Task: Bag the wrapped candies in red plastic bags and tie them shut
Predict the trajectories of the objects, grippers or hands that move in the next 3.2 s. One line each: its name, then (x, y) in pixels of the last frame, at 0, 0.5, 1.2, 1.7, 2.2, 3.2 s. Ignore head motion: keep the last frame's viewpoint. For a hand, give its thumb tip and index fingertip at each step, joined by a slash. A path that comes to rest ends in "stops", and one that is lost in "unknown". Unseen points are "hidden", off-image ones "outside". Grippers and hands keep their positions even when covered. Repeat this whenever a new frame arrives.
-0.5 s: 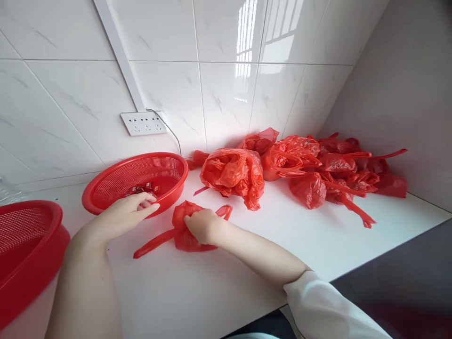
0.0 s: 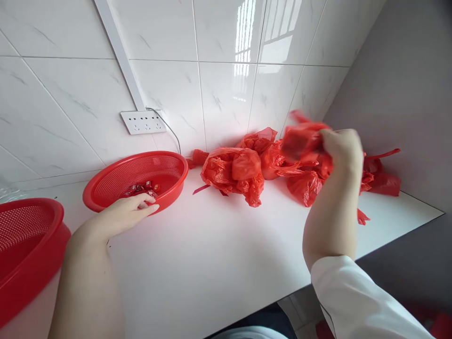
red plastic bag: (199, 157) (199, 157) (199, 157) (199, 157) (195, 166) (178, 198)
red plastic colander basket: (137, 183) (137, 184) (135, 186) (130, 185) (123, 185) (119, 189)
left hand: (157, 205)/(158, 206) (162, 209)/(161, 210) (162, 211)/(162, 210) (157, 210)/(156, 212) (156, 211)/(155, 215) (158, 187)/(143, 204)

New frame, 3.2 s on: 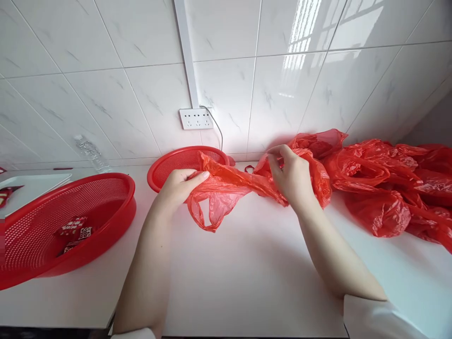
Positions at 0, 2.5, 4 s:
red plastic bag: (225, 188) (225, 222) (214, 216)
red plastic colander basket: (185, 167) (185, 167) (217, 147)
left hand: (211, 174)/(197, 187) (210, 234)/(216, 223) (191, 201)/(189, 207)
right hand: (268, 161)/(263, 158) (255, 222)/(237, 213) (270, 159)/(263, 161)

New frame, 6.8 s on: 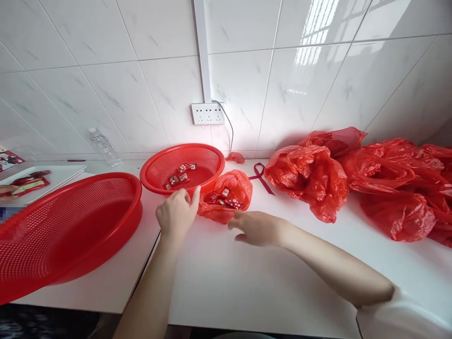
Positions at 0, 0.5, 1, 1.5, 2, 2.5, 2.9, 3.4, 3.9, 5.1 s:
red plastic bag: (226, 198) (227, 198) (229, 201) (231, 184) (253, 208) (242, 208) (248, 203) (248, 209) (248, 218) hidden
bundle of red plastic bags: (309, 177) (309, 177) (309, 177) (309, 177) (309, 177) (309, 177) (309, 177) (309, 177) (309, 177) (297, 173)
left hand: (197, 190)/(188, 203) (201, 200)/(197, 206) (203, 195)/(200, 200) (194, 139)/(189, 130) (252, 164)/(246, 179) (249, 171)/(252, 174) (244, 167)/(253, 165) (210, 195)/(206, 212) (209, 196)/(209, 202) (236, 215)/(239, 206)
right hand: (237, 239)/(231, 233) (240, 211)/(239, 210) (254, 190)/(250, 189) (289, 139)/(287, 131) (258, 168)/(250, 163) (267, 195)/(266, 202) (247, 168)/(236, 164) (285, 194)/(281, 200) (245, 221)/(237, 200) (315, 158)/(313, 160)

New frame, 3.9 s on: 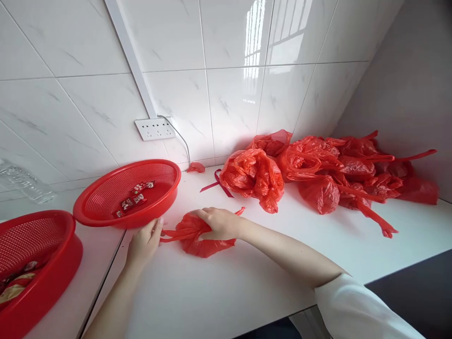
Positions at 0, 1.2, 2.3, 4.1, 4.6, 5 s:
red plastic bag: hidden (254, 160) (237, 171) (193, 236) (189, 239) (190, 239)
bundle of red plastic bags: (253, 176) (246, 179) hidden (214, 183) stops
left hand: (163, 220)/(166, 226) (192, 234)/(197, 223) (214, 165)/(219, 165) (178, 256)/(182, 232) (173, 233)/(177, 229) (140, 223)/(147, 214)
right hand: (199, 239)/(192, 218) (255, 165)/(255, 166) (251, 151)/(239, 150) unknown

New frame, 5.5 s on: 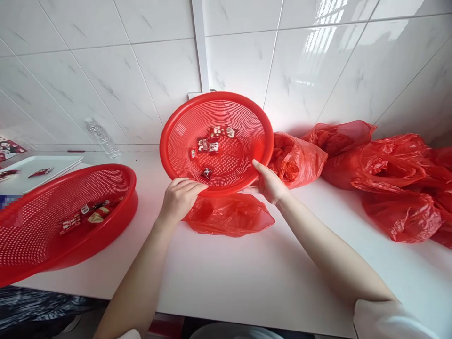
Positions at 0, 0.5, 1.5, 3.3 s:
red plastic bag: (227, 215) (224, 214) (223, 203) (221, 200)
red plastic colander basket: (64, 220) (64, 220) (64, 220) (173, 161)
red plastic colander basket: (217, 143) (233, 121) (222, 127) hidden
left hand: (193, 190)/(209, 187) (188, 198)/(179, 202) (184, 184)/(183, 186) (174, 186)/(182, 168)
right hand: (251, 164)/(246, 164) (276, 159)/(277, 150) (288, 155)/(295, 135) unknown

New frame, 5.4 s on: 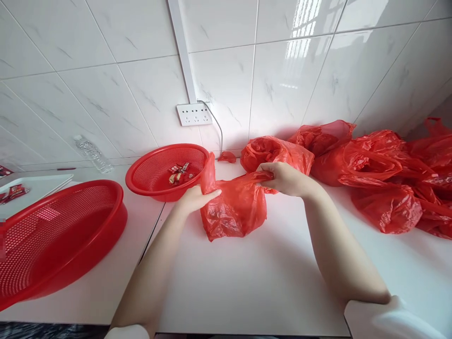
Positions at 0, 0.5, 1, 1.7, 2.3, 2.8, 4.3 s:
red plastic bag: (233, 205) (224, 198) (224, 211) (216, 218) (220, 219) (228, 210) (244, 217)
left hand: (221, 192)/(219, 192) (198, 169)/(203, 169) (221, 191)/(223, 185) (216, 174)/(220, 192) (224, 209)/(233, 206) (216, 184)/(223, 184) (221, 214)/(224, 207)
right hand: (258, 184)/(262, 183) (253, 185)/(261, 184) (239, 188)/(242, 187) (256, 162)/(251, 157) (230, 181)/(218, 179) (224, 203)/(215, 178) (242, 216)/(238, 207)

